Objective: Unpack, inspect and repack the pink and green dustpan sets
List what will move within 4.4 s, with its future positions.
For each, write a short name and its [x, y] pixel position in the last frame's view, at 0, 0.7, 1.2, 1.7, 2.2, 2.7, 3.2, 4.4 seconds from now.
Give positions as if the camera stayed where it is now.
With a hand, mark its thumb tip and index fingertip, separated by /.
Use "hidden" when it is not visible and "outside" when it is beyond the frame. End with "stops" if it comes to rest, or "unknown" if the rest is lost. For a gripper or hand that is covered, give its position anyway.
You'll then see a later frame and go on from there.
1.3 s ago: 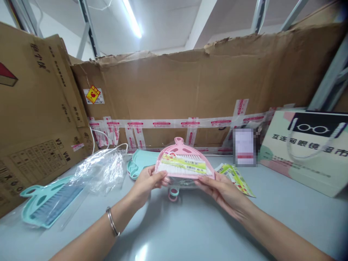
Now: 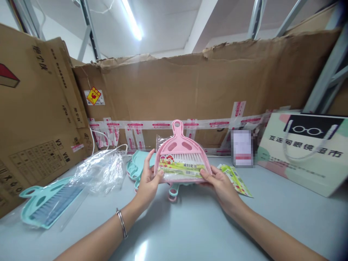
pink dustpan and brush set in clear bag: [182, 159] [194, 163] [328, 225] stops
mint green dustpan: [139, 162] [139, 162] [147, 162] [165, 171] [190, 195] [181, 208] [180, 206] [187, 199]
mint green brush with blue bristles: hidden hidden [183, 170] [183, 170] [183, 170] [183, 170] hidden [187, 193]
left hand: [164, 168]/[154, 150] [163, 168]/[159, 152] [143, 170]/[149, 172] [138, 158]/[145, 167] [164, 170]/[169, 159] [168, 195]/[173, 187] [168, 193]/[173, 187] [175, 178]/[178, 168]
right hand: [200, 169]/[198, 169] [218, 161]/[218, 170] unknown

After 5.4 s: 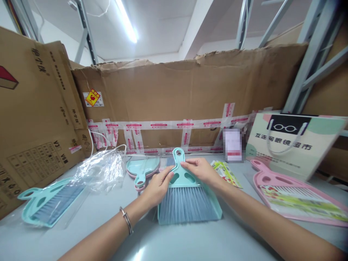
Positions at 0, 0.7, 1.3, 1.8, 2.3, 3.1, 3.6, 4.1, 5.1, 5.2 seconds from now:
mint green dustpan: [186, 194] [184, 191] [183, 190] [185, 190] [178, 178] [168, 160] [186, 167] [186, 170] [179, 187] [177, 187]
mint green brush with blue bristles: [185, 189] [183, 187] [183, 186] [184, 186] [177, 174] [165, 157] [183, 162] [184, 165] [174, 184] [173, 184]
yellow-green label card: [219, 169] [219, 169] [219, 169] [215, 159] [188, 170] [173, 161] [189, 171] [188, 174] [181, 184] [179, 184]
clear plastic bag: [102, 170] [102, 170] [102, 170] [102, 170] [102, 170] [102, 170] [102, 170] [109, 166] [142, 154] [149, 152]
right hand: [178, 164]/[178, 169] [207, 147]/[201, 150] [212, 161]/[217, 157] [216, 153]/[222, 155] [188, 170]/[188, 170] [192, 167]/[200, 159] [187, 170]/[187, 163] [187, 172]/[186, 167] [182, 179]/[179, 176] [180, 182]/[177, 177]

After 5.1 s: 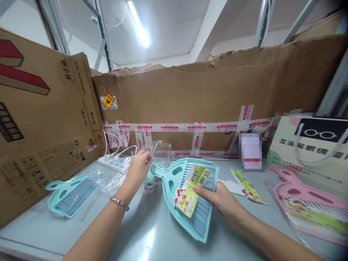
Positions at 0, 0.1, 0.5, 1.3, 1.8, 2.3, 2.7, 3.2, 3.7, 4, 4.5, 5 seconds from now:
mint green dustpan: [189, 192] [188, 192] [196, 179] [205, 169] [199, 169] [194, 175] [189, 173] [186, 163] [192, 156] [189, 156] [191, 160] [192, 160]
mint green brush with blue bristles: [185, 188] [184, 188] [194, 173] [202, 164] [197, 164] [193, 173] [189, 172] [186, 161] [191, 154] [189, 154] [191, 157] [191, 157]
yellow-green label card: [192, 189] [191, 189] [200, 178] [207, 173] [202, 173] [192, 170] [187, 167] [185, 158] [191, 152] [186, 153] [190, 163] [190, 163]
clear plastic bag: [152, 156] [159, 154] [173, 150] [195, 149] [195, 154] [191, 164] [189, 167] [187, 162] [192, 161] [191, 158] [191, 161] [192, 161]
left hand: [150, 159]/[152, 161] [158, 160]/[160, 162] [179, 173]/[183, 173] [188, 180]/[184, 159] [192, 178]/[185, 166] [178, 170]/[178, 172] [176, 171]/[180, 169] [175, 167]/[174, 173] [172, 170]/[174, 152] [174, 168]/[170, 162] [175, 168]/[166, 154] [174, 170]/[169, 157]
right hand: [194, 184]/[190, 180] [191, 186]/[187, 181] [197, 179]/[194, 174] [207, 173]/[207, 165] [209, 167]/[209, 165] [204, 170]/[200, 167] [208, 178]/[198, 166] [201, 170]/[203, 175] [213, 163]/[213, 173] [209, 184]/[202, 161] [208, 166]/[208, 160] [208, 167]/[208, 161]

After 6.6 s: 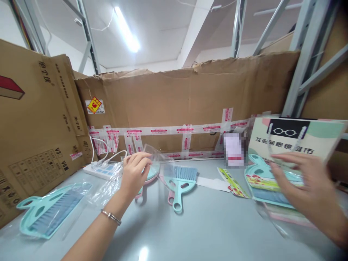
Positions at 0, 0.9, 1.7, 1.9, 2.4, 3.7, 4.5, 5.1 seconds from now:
mint green dustpan: [152, 172] [152, 172] [195, 184] [192, 205] [174, 178] [157, 163] [187, 195] [188, 194]
mint green brush with blue bristles: [181, 182] [183, 189] [196, 221] [196, 221] [196, 221] [201, 189] [186, 190] [187, 190]
clear plastic bag: [152, 161] [112, 180] [108, 183] stops
left hand: [146, 162]/[150, 166] [110, 174]/[116, 161] [161, 180]/[166, 186] [166, 186]/[168, 192] [159, 166]/[161, 163] [145, 158]/[146, 154] [179, 180]/[179, 174] [176, 178]/[180, 178]
right hand: [271, 166]/[271, 156] [187, 190]/[187, 178] unknown

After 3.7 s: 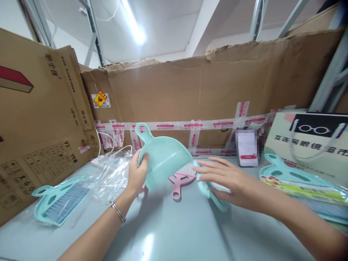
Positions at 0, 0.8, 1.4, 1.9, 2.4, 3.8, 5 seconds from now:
mint green dustpan: [163, 159] [194, 195] [196, 194] [185, 188] [183, 185] [179, 165] [212, 162]
mint green brush with blue bristles: [211, 190] [194, 191] [195, 190] [185, 184] [182, 181] [175, 161] [210, 157]
yellow-green label card: [220, 188] [220, 188] [220, 188] [220, 188] [220, 184] [186, 166] [220, 161]
left hand: [150, 154]/[152, 150] [186, 179]/[187, 173] [183, 177]/[187, 176] [175, 170]/[179, 170] [173, 169]/[176, 170] [178, 170]/[173, 158] [153, 184]/[150, 179]
right hand: [211, 185]/[197, 186] [199, 170]/[200, 173] [192, 167]/[189, 172] [218, 158]/[216, 158] [242, 195]/[228, 187] [195, 176]/[205, 179] [213, 166]/[215, 157]

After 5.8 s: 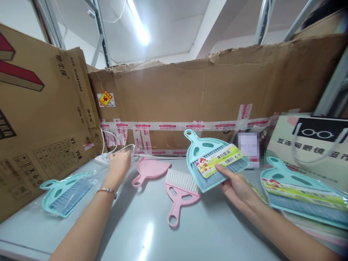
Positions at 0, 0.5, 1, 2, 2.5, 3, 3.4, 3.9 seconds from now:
mint green dustpan: [214, 161] [221, 156] [212, 162] [198, 172] [191, 174] [192, 181] [190, 176] [192, 179]
mint green brush with blue bristles: [211, 157] [218, 151] [208, 159] [195, 168] [189, 169] [191, 177] stops
yellow-green label card: [219, 160] [227, 155] [221, 160] [208, 172] [197, 176] [193, 179] [191, 174] [195, 182]
clear plastic bag: [114, 170] [155, 139] [156, 159] [182, 148] [187, 156] [192, 169] stops
left hand: [130, 157]/[132, 160] [143, 148]/[140, 148] [149, 157]/[147, 155] [142, 145]/[160, 148] [185, 180]/[180, 166] [179, 175]/[177, 174] [180, 181]/[182, 170] [182, 177]/[176, 168]
right hand: [215, 166]/[217, 157] [221, 160]/[224, 150] [218, 165]/[215, 158] [204, 174]/[201, 167] [209, 167]/[212, 166] [202, 177]/[199, 177] [207, 172]/[202, 171] [204, 174]/[201, 175]

